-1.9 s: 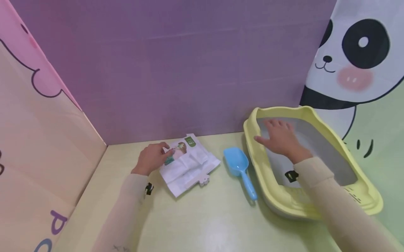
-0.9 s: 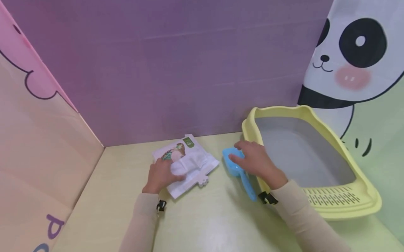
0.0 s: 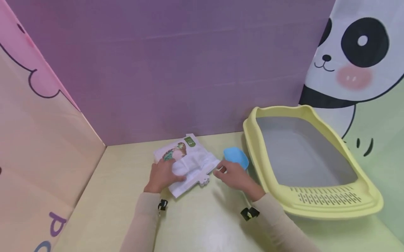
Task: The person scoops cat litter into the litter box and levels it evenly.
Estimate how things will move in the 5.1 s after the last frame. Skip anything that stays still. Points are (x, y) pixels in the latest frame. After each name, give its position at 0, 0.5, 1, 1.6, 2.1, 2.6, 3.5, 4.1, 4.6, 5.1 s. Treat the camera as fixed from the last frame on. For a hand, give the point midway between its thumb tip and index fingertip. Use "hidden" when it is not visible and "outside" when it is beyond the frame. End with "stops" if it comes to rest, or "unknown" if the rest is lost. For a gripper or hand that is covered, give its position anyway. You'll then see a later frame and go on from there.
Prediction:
white bag clip: (203, 179) (203, 179) (203, 179) (203, 179) (203, 179) (204, 179) (205, 179) (208, 184) (211, 183) (215, 176)
right hand: (216, 172) (209, 179) (205, 181) (204, 182) (204, 182) (205, 182) (208, 183) (212, 184) (216, 184) (220, 176)

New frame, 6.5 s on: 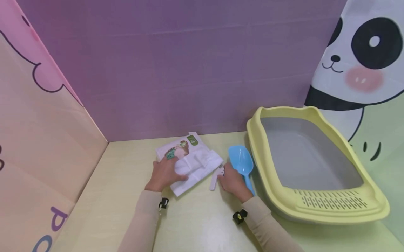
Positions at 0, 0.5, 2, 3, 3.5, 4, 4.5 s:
white cat litter bag: (189, 162) (189, 162) (189, 163) (193, 172) stops
blue plastic scoop: (243, 167) (243, 167) (243, 167) (240, 157) (239, 158) stops
left hand: (185, 171) (185, 169) (195, 169) (205, 183) (205, 191) (204, 188) (202, 185)
right hand: (222, 173) (222, 168) (245, 178) (236, 168) (233, 169) stops

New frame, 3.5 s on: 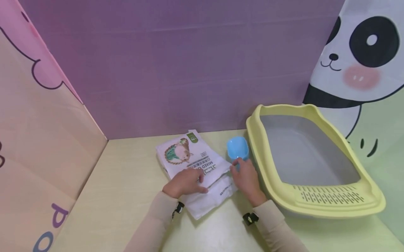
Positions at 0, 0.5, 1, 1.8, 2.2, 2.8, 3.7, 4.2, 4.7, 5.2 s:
white cat litter bag: (194, 170) (194, 170) (194, 168) (193, 167) (193, 166) (189, 161) stops
blue plastic scoop: (239, 155) (239, 158) (238, 157) (237, 156) (237, 155) (236, 152) (226, 150) (227, 154) (227, 167) (224, 169)
left hand: (205, 187) (204, 184) (203, 181) (207, 172) (206, 169) (203, 165) (200, 171) (200, 168) stops
right hand: (233, 166) (233, 167) (232, 166) (231, 165) (231, 164) (233, 162) (234, 160) (239, 160) (240, 171) (236, 173)

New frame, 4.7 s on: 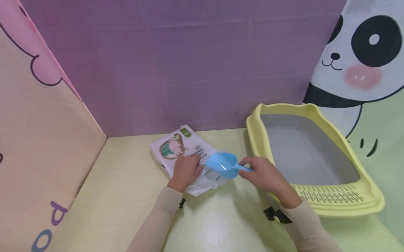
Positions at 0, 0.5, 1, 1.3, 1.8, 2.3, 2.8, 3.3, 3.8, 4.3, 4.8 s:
blue plastic scoop: (227, 166) (224, 168) (222, 170) (222, 170) (220, 168) (218, 167) stops
left hand: (200, 165) (200, 164) (202, 164) (202, 163) (203, 161) (204, 159) (206, 160) (208, 161) (200, 165) (199, 161) (200, 161)
right hand: (240, 170) (235, 172) (232, 172) (232, 172) (228, 171) (225, 172) (223, 171) (222, 168) (224, 169) (225, 168) (227, 172)

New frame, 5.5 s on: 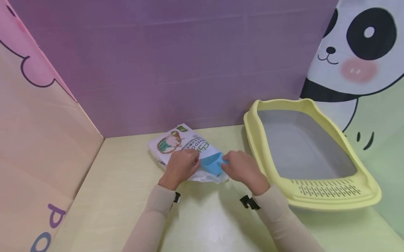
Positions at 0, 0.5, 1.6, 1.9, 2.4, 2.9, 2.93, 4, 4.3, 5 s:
right hand: (228, 166) (224, 162) (216, 161) (218, 162) (217, 161) (217, 162) (217, 162) (215, 159) (214, 162) (214, 165)

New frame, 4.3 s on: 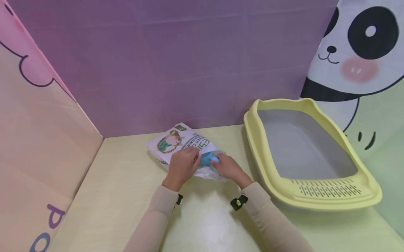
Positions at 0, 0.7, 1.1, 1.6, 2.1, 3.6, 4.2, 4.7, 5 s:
blue plastic scoop: (209, 159) (208, 160) (210, 160) (212, 161) (213, 161) (219, 165) (226, 168) (234, 166) (238, 158)
right hand: (214, 162) (213, 165) (216, 166) (219, 167) (220, 168) (233, 178) (243, 182) (254, 180) (257, 173)

